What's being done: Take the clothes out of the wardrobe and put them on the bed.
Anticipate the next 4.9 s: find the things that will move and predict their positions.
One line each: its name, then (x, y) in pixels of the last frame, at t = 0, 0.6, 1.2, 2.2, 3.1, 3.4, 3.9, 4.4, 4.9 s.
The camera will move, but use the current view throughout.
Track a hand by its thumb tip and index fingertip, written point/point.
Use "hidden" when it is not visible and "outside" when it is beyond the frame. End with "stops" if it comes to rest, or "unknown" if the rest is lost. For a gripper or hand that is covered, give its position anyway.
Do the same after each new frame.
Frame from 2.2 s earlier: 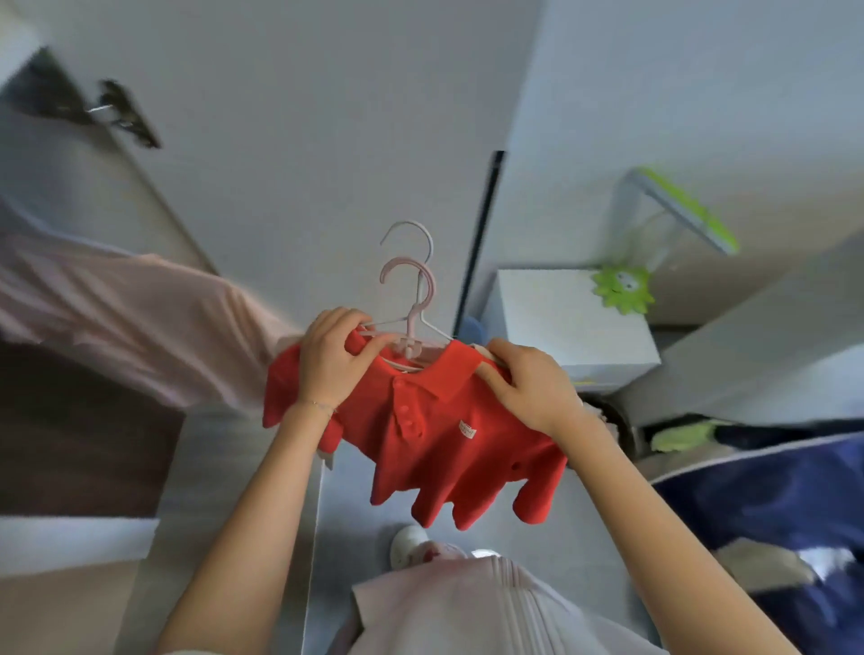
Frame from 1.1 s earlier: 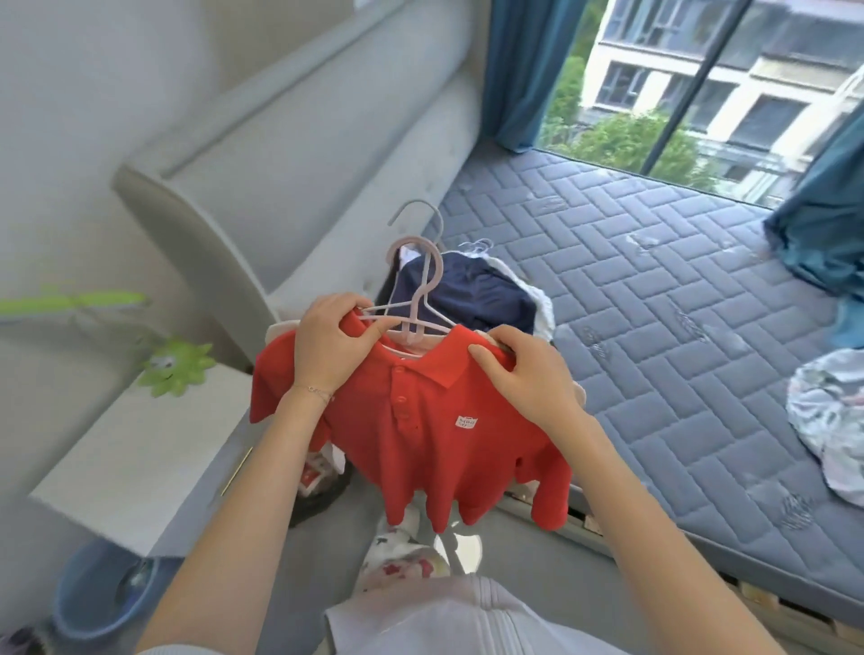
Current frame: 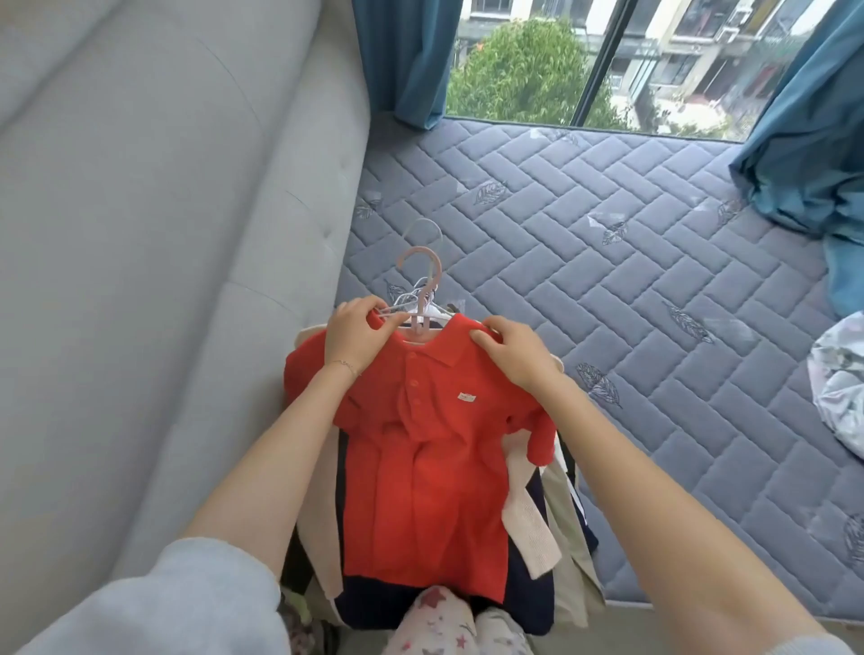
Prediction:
red polo shirt on hanger: (424, 452) (424, 449) (387, 461) (387, 461) hidden hidden hidden hidden hidden
cream knit cardigan on hanger: (527, 506) (514, 476) (518, 540) (518, 540) hidden hidden hidden hidden hidden
left hand: (406, 315)/(388, 318) (402, 334)/(394, 334) (339, 427)/(323, 387) unknown
right hand: (475, 331)/(479, 338) (455, 342)/(460, 349) (412, 405)/(407, 377) unknown

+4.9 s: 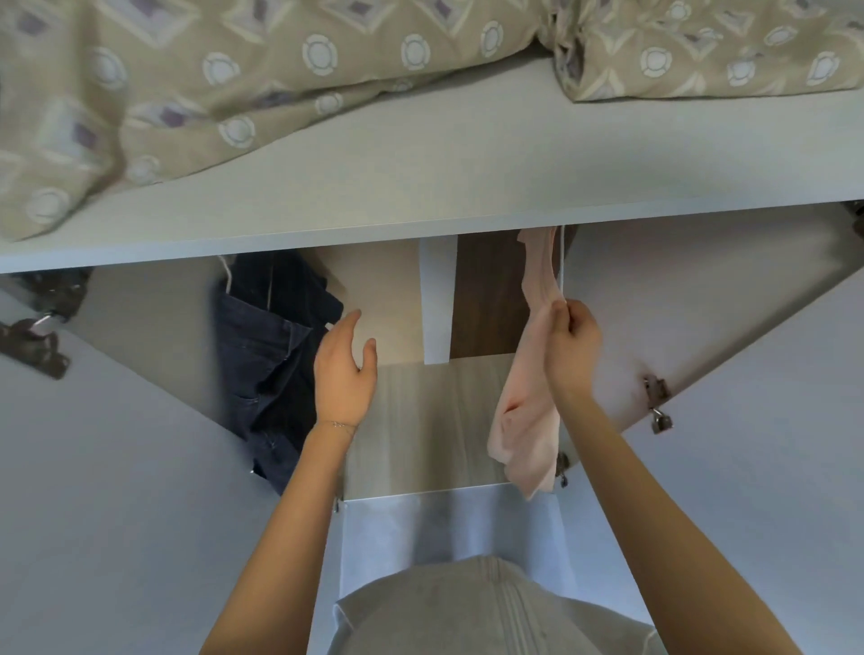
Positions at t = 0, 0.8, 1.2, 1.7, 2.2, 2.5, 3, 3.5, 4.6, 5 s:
pale pink T-shirt on hanger: (531, 378) (449, 377) (447, 376) (466, 381) (507, 464) (524, 516) (515, 555) (501, 589) outside outside
black pleated denim skirt on hanger: (274, 362) (286, 375) (305, 378) (370, 380) (458, 425) (484, 441) (484, 495) (563, 573) outside outside
left hand: (362, 337)/(349, 309) (253, 298)/(231, 299) (269, 290)/(262, 288) (349, 312)/(347, 322) (462, 349)/(463, 351) (483, 358)/(502, 358) (518, 411)/(547, 417) (573, 465)/(582, 470) outside unknown
right hand: (562, 305)/(546, 319) (478, 330)/(463, 343) (478, 334)/(463, 350) (491, 340)/(475, 353) (493, 364)/(482, 371) (503, 381)/(497, 388) (517, 449)/(527, 447) (623, 567)/(616, 554) outside unknown

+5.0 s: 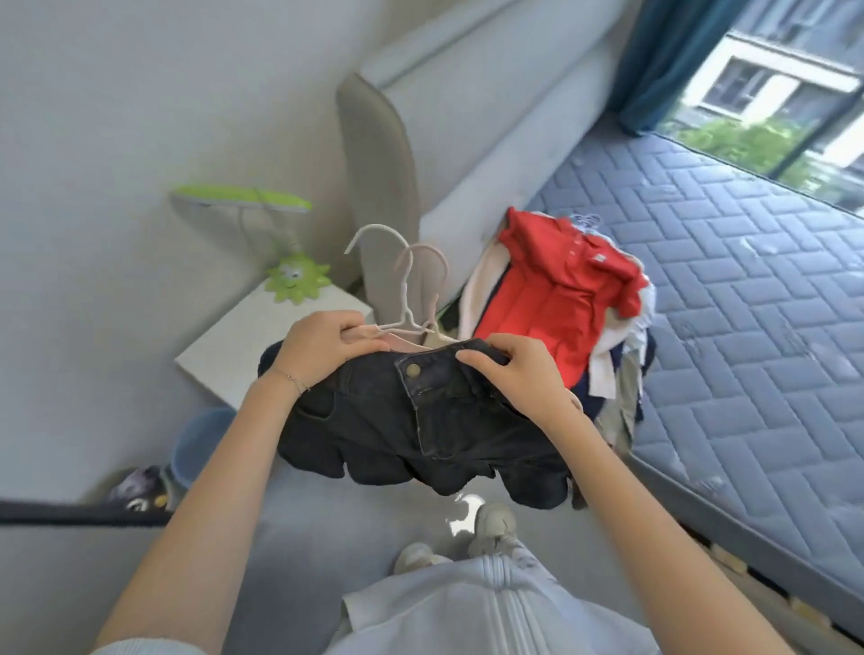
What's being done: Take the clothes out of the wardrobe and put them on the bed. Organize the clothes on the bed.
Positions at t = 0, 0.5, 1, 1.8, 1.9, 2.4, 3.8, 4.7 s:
pale pink T-shirt on hanger: (398, 343) (552, 423) (576, 332) (529, 350) (528, 355) (529, 303) stops
black pleated denim skirt on hanger: (425, 419) (595, 330) (642, 246) (565, 279) (563, 286) (560, 287) (602, 255) (856, 435)
left hand: (396, 337)/(364, 347) (590, 228)/(575, 234) (642, 160)/(617, 170) (580, 210)/(571, 214) (574, 218)/(572, 218) (549, 222)/(542, 214) (583, 196)/(574, 197) outside/(831, 327)
right hand: (469, 350)/(504, 374) (668, 261)/(689, 295) (705, 181)/(709, 207) (616, 231)/(615, 239) (613, 240)/(613, 243) (604, 250)/(619, 249) (671, 224)/(685, 236) outside

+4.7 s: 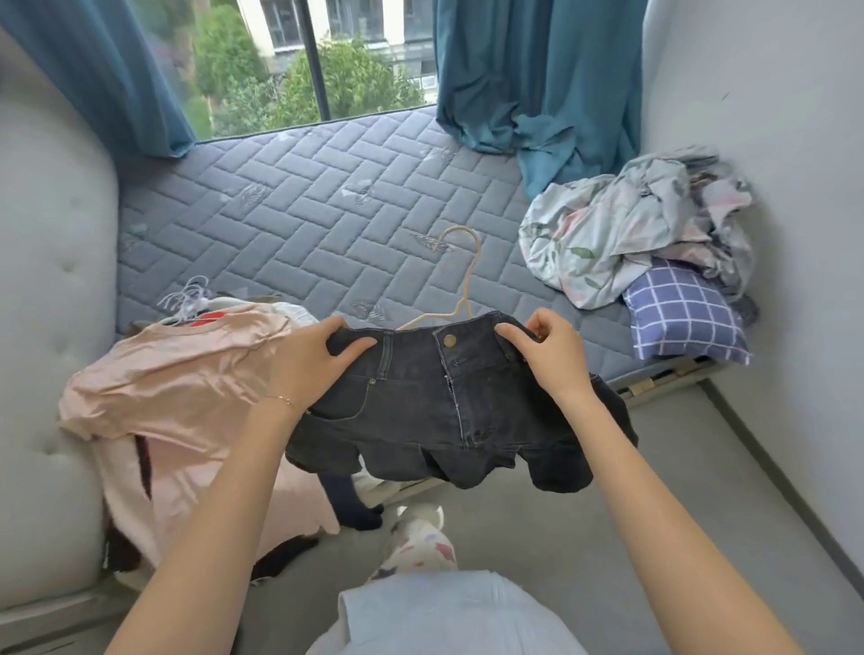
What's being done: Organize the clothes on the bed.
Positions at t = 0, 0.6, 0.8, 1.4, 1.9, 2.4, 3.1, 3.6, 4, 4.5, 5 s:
black pleated denim skirt on hanger: (443, 402) (509, 347) (523, 337) (559, 311) (510, 326) (505, 327) (531, 303) stops
left hand: (371, 339)/(337, 353) (464, 267)/(439, 278) (490, 255)/(465, 270) (534, 242)/(520, 257) (476, 263)/(469, 271) (470, 270)/(463, 263) (473, 303)/(452, 289) (324, 458)/(287, 441) (185, 482)/(147, 464) (89, 453)/(56, 439) (100, 381)/(86, 364)
right hand: (500, 322)/(536, 343) (564, 253)/(592, 270) (581, 239)/(609, 252) (597, 212)/(622, 216) (527, 245)/(535, 248) (517, 258)/(516, 247) (519, 261)/(505, 241) (401, 381)/(378, 349) (292, 392)/(267, 361) (209, 361)/(188, 335) (200, 329)/(189, 310)

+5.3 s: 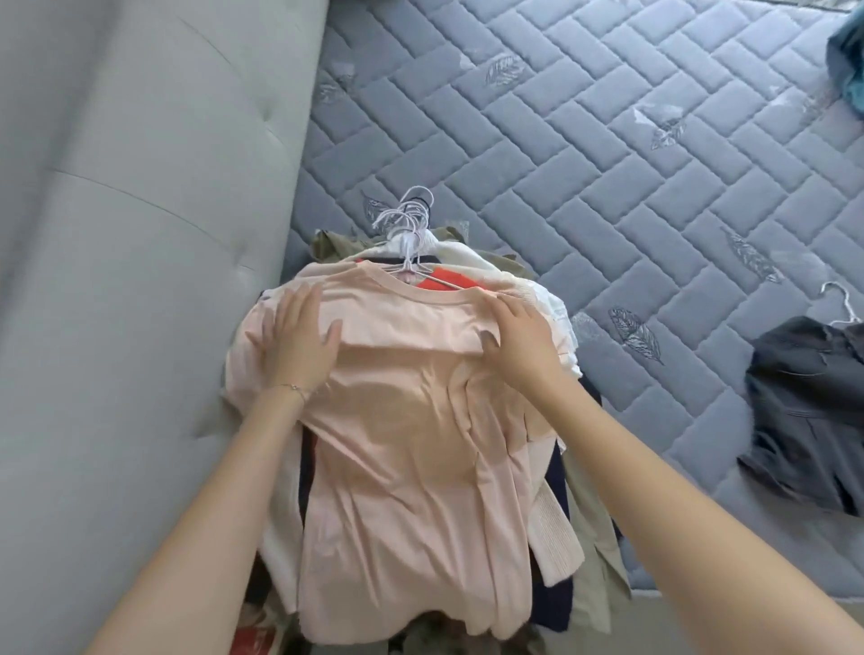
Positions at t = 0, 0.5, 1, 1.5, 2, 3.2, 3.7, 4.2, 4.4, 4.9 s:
pale pink T-shirt on hanger: (412, 439) (410, 440) (409, 463) outside outside outside (733, 429) (689, 425) (718, 450) (718, 450)
left hand: (333, 318)/(316, 283) (343, 295)/(334, 296) (300, 319)/(300, 319) (381, 598)/(380, 584) outside outside (687, 307)/(682, 310) (640, 306)/(635, 290) (668, 306)/(663, 277) outside
right hand: (485, 329)/(483, 290) (475, 313)/(479, 317) (510, 335)/(521, 351) outside outside outside (816, 320)/(817, 326) (720, 325)/(721, 305) (751, 324)/(758, 291) outside

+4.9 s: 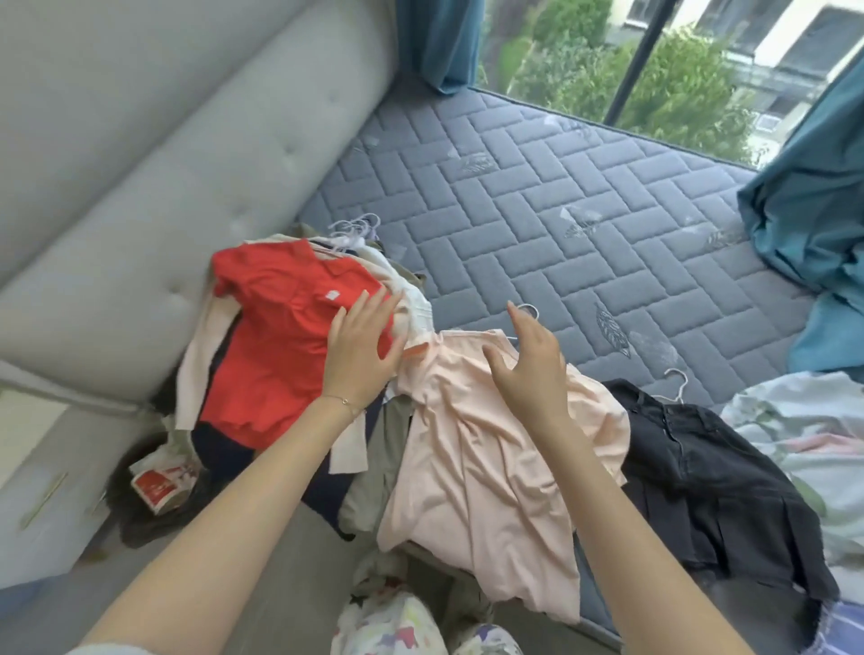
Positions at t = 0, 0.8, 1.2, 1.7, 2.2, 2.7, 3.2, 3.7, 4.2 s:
red polo shirt on hanger: (286, 338) (286, 338) (286, 338) (286, 338) (330, 377) (321, 380) (279, 377) (302, 426) (433, 488)
left hand: (402, 334)/(398, 292) (180, 292)/(182, 252) (205, 257)/(206, 228) (277, 261)/(276, 241) (280, 250)/(277, 242) (256, 260)/(247, 269) (126, 248)/(131, 259) (123, 293)/(125, 302) (357, 417)/(334, 433)
right hand: (488, 344)/(512, 303) (244, 309)/(276, 271) (262, 290)/(289, 258) (321, 277)/(341, 259) (340, 267)/(362, 264) (309, 266)/(320, 278) (192, 275)/(215, 293) (212, 348)/(229, 385) (486, 471)/(503, 511)

